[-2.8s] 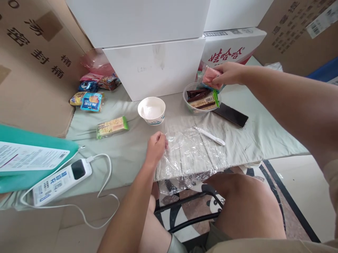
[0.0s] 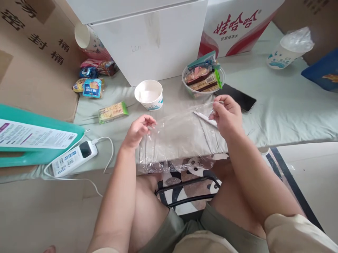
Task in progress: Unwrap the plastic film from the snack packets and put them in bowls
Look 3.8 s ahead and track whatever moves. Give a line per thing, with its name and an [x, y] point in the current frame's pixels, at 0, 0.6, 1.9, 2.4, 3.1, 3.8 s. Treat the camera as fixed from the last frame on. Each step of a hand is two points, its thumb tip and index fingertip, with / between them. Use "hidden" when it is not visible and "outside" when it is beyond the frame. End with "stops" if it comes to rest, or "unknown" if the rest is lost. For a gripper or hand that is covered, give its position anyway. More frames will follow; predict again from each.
clear plastic film: [180, 139] [175, 135] [182, 131] [188, 130] [174, 133] [179, 150]
left hand: [153, 126]/[153, 122] [139, 111]/[144, 117] [157, 129]/[154, 123] [151, 130]/[151, 126] [152, 129]/[150, 117] [153, 132]/[152, 116]
right hand: [212, 103]/[215, 103] [194, 122]/[196, 117] [210, 115]/[211, 119] [213, 116]/[217, 117] [198, 136]/[193, 136] [185, 150]/[187, 149]

